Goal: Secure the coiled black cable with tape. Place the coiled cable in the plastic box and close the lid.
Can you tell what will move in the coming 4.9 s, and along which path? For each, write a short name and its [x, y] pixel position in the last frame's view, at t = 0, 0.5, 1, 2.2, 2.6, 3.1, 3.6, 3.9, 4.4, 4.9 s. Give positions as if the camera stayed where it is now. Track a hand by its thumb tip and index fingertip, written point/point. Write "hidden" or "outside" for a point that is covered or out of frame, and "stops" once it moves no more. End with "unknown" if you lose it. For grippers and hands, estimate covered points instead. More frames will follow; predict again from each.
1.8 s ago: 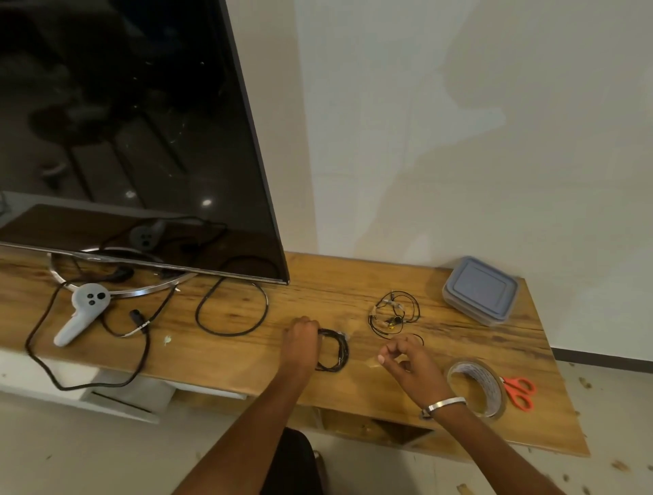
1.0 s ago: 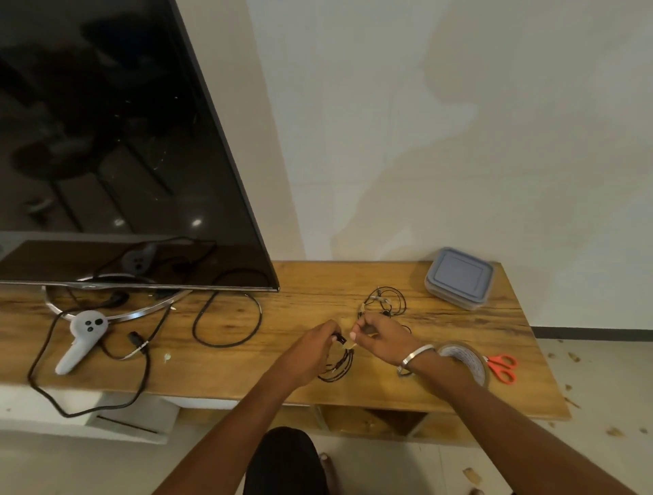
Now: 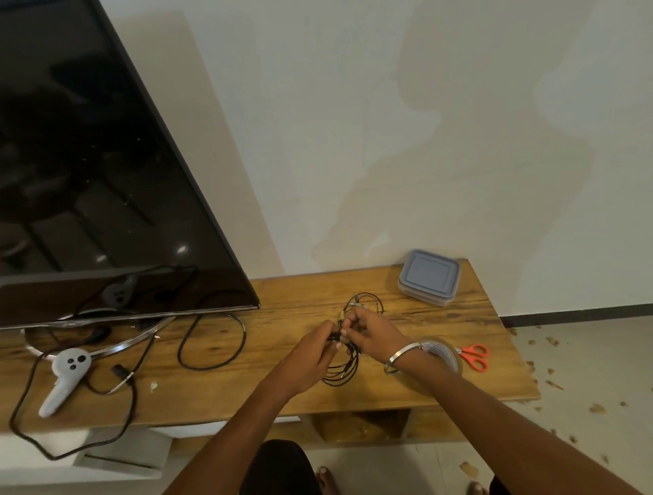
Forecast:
coiled black cable: [341, 362] [343, 357] [345, 358] [333, 367] [314, 372] [306, 367] [299, 366] stops
small piece of clear tape: [342, 334] [343, 328] [343, 331] [337, 344] [312, 353] hidden hidden hidden hidden hidden
grey-blue box lid: [430, 274] [430, 274] [430, 274] [430, 274] [430, 274] [430, 274] [429, 272] [425, 275] [386, 304] [357, 362]
clear plastic box: [428, 286] [428, 286] [428, 286] [428, 286] [428, 286] [428, 286] [426, 285] [423, 286] [387, 317] [360, 371]
left hand: [344, 344]/[345, 342] [341, 336]/[344, 326] [342, 337]/[345, 331] [334, 342]/[337, 340] [307, 353]/[307, 355] [299, 353]/[299, 341] [393, 288]/[393, 280] [395, 284]/[396, 275] [368, 332]/[360, 313] [333, 396]/[327, 371]
right hand: [343, 329]/[345, 327] [344, 324]/[348, 318] [346, 325]/[357, 331] [336, 344]/[341, 343] [316, 352]/[314, 357] [346, 333]/[338, 328] [440, 294]/[446, 280] [438, 299]/[441, 288] [407, 333]/[405, 316] [373, 399]/[372, 380]

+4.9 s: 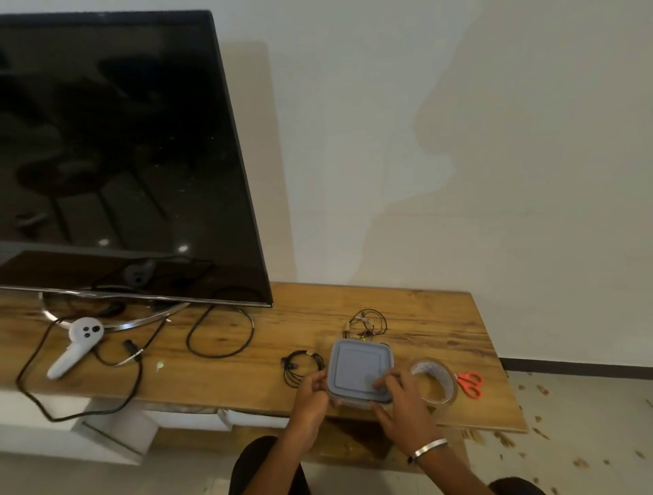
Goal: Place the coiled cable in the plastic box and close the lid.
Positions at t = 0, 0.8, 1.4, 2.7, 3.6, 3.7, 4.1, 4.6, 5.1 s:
coiled black cable: [303, 368] [303, 368] [303, 368] [301, 373] [283, 342] [285, 336] [300, 322] [325, 333] [345, 349]
thin black earphones: [366, 326] [366, 326] [366, 326] [354, 317] [359, 304] [356, 301] [361, 321] [360, 363] [372, 373]
grey-blue box lid: [360, 369] [366, 350] [394, 314] [433, 328] stops
clear plastic box: [359, 382] [367, 364] [364, 357] [364, 365] stops
left hand: [333, 399]/[329, 375] [337, 384]/[337, 368] [336, 379]/[334, 368] [288, 369]/[284, 370] [272, 342]/[275, 344] [274, 335]/[277, 336] [290, 320]/[293, 321] [316, 330]/[317, 330] [336, 347]/[336, 348]
right hand: [372, 406]/[374, 388] [345, 374]/[344, 364] [404, 316]/[406, 319] [354, 322]/[361, 306] [368, 299]/[367, 301] [368, 293]/[364, 292] [371, 307]/[368, 307] [366, 349]/[368, 352] [372, 345]/[373, 344]

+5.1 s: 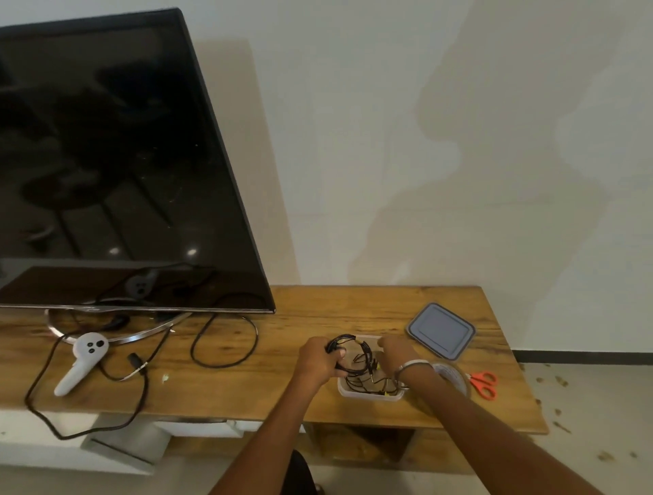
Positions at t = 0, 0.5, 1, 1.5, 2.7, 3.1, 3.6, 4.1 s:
coiled black cable: [350, 355] [375, 370] [377, 372] [375, 373] hidden hidden hidden hidden
grey-blue box lid: [441, 331] [441, 331] [439, 325] [433, 311] [368, 359] [366, 362] [364, 365] [363, 354]
left hand: [341, 353]/[341, 353] [369, 365]/[366, 366] [358, 361]/[363, 357] [351, 361]/[363, 359] [346, 370]/[340, 358] [344, 374]/[340, 361] [341, 379]/[335, 361] [337, 371]/[329, 360]
right hand: [379, 348]/[380, 346] [445, 330]/[438, 332] [430, 346]/[439, 339] [433, 325]/[432, 314] [400, 364]/[399, 353] [395, 369]/[395, 362] [401, 364]/[397, 363] [395, 349]/[394, 350]

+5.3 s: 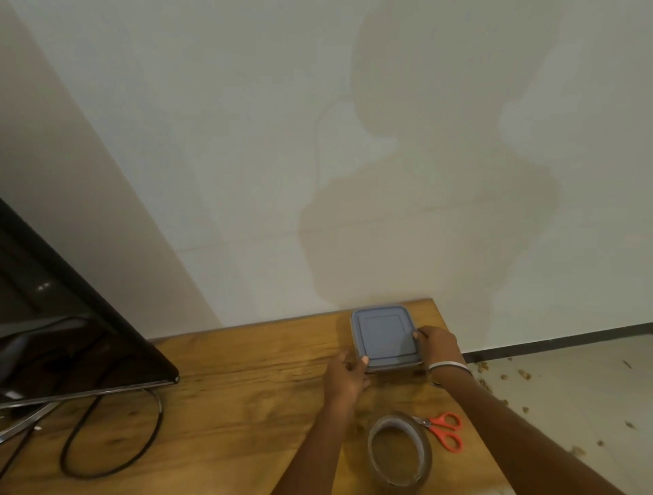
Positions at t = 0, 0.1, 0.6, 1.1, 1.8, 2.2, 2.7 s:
roll of clear tape: [399, 451] [399, 451] [398, 454] [341, 437] [377, 430] [436, 414] [433, 420]
orange-handled scissors: [442, 429] [442, 429] [436, 429] [388, 429] [375, 451] [364, 437] [364, 441]
left hand: [367, 357]/[350, 351] [363, 355]/[348, 356] [390, 442]/[365, 421] [332, 441]/[311, 430] [365, 431]/[345, 423] [379, 464]/[380, 447] [365, 463]/[377, 449]
right hand: [421, 331]/[419, 341] [430, 335]/[427, 348] [435, 417]/[438, 403] [386, 443]/[394, 427] [397, 427]/[400, 412] [450, 418]/[458, 424] [449, 412]/[466, 401]

